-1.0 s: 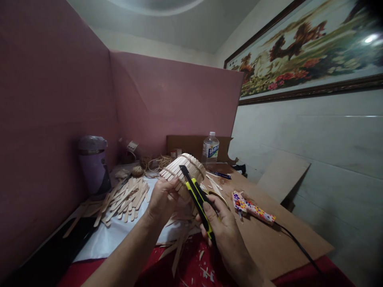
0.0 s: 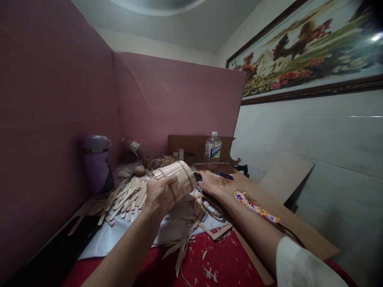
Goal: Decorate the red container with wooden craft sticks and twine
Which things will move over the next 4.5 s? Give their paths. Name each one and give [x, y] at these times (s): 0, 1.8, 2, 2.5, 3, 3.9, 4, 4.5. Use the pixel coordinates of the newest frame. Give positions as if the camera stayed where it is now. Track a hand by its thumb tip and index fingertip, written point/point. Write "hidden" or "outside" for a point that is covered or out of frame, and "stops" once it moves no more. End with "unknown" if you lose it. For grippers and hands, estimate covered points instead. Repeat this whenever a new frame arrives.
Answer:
left hand: [178, 176]/[173, 171] [185, 176]/[182, 171] [186, 178]/[182, 172] [186, 178]/[184, 173] [182, 175]/[180, 169] [180, 174]/[177, 172] [179, 174]/[178, 171] [182, 177]/[180, 172]
right hand: [200, 181]/[198, 176] [186, 180]/[185, 179] [185, 180]/[185, 181] [186, 180]/[187, 183] [208, 163]/[207, 167] [209, 166]/[204, 167] [200, 171]/[196, 173] [192, 183]/[189, 186]

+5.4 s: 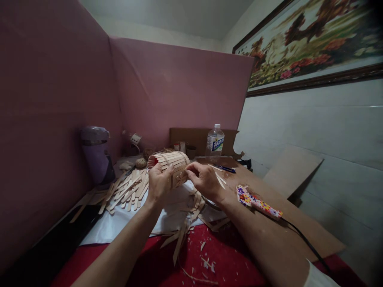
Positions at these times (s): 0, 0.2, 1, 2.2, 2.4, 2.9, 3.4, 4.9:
red container covered in craft sticks and twine: [170, 169] [169, 166] [174, 171] [177, 174] [177, 174] [177, 174] [175, 174] [171, 169]
right hand: [188, 171]/[186, 173] [187, 170]/[185, 174] [212, 151]/[212, 155] [190, 166]/[192, 165] [191, 165]/[192, 165] [191, 166]/[193, 166] [189, 166]/[191, 166] [192, 170]/[190, 170]

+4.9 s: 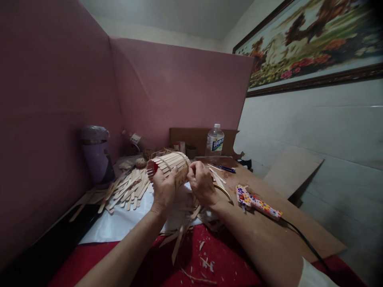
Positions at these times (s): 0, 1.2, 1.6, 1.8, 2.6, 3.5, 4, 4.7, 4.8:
left hand: [179, 166]/[175, 161] [179, 166]/[177, 160] [179, 165]/[176, 161] [179, 165]/[175, 160] [175, 162]/[171, 158] [183, 171]/[185, 168] [179, 171]/[181, 165] [171, 164]/[172, 162] [172, 163]/[172, 161]
right hand: [191, 169]/[189, 169] [188, 170]/[188, 172] [193, 172]/[189, 172] [193, 172]/[191, 172] [189, 169]/[187, 172] [190, 182]/[187, 181] [200, 162]/[199, 167] [190, 168]/[190, 173] [189, 168]/[190, 170]

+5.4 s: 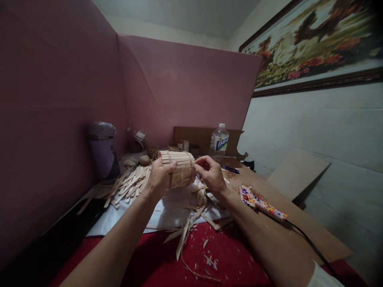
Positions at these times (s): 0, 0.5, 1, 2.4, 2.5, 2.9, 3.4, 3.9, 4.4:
red container covered in craft sticks and twine: [177, 169] [177, 168] [181, 168] [180, 174] [179, 174] [179, 174] [179, 174] [175, 172] [168, 167]
left hand: [182, 161]/[181, 156] [183, 161]/[181, 155] [184, 164]/[184, 156] [179, 170]/[180, 161] [177, 170]/[180, 161] [177, 170]/[180, 160] [177, 168]/[179, 161] [173, 165]/[174, 159] [170, 160]/[168, 155]
right hand: [194, 165]/[196, 166] [193, 168]/[197, 164] [193, 163]/[196, 162] [190, 167]/[193, 164] [189, 170]/[192, 163] [189, 172]/[191, 164] [196, 163]/[200, 168] [204, 157]/[204, 170] [200, 169]/[204, 176]

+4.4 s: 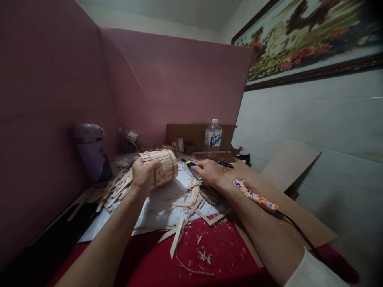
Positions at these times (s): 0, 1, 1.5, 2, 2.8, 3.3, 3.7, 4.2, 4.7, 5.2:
red container covered in craft sticks and twine: [160, 167] [161, 168] [162, 168] [161, 169] [170, 172] [174, 172] stops
small cut piece of craft stick: hidden hidden [210, 167] [203, 165] [185, 160] [180, 168] [179, 167] stops
left hand: [161, 161]/[159, 155] [165, 162]/[162, 156] [164, 162]/[162, 156] [164, 162]/[161, 156] [164, 162]/[168, 161] [169, 165]/[172, 164] [170, 160]/[175, 163] [179, 164]/[182, 161] [177, 165]/[179, 162] [178, 168]/[183, 158]
right hand: [193, 167]/[197, 174] [213, 168]/[213, 169] [212, 171]/[209, 171] unknown

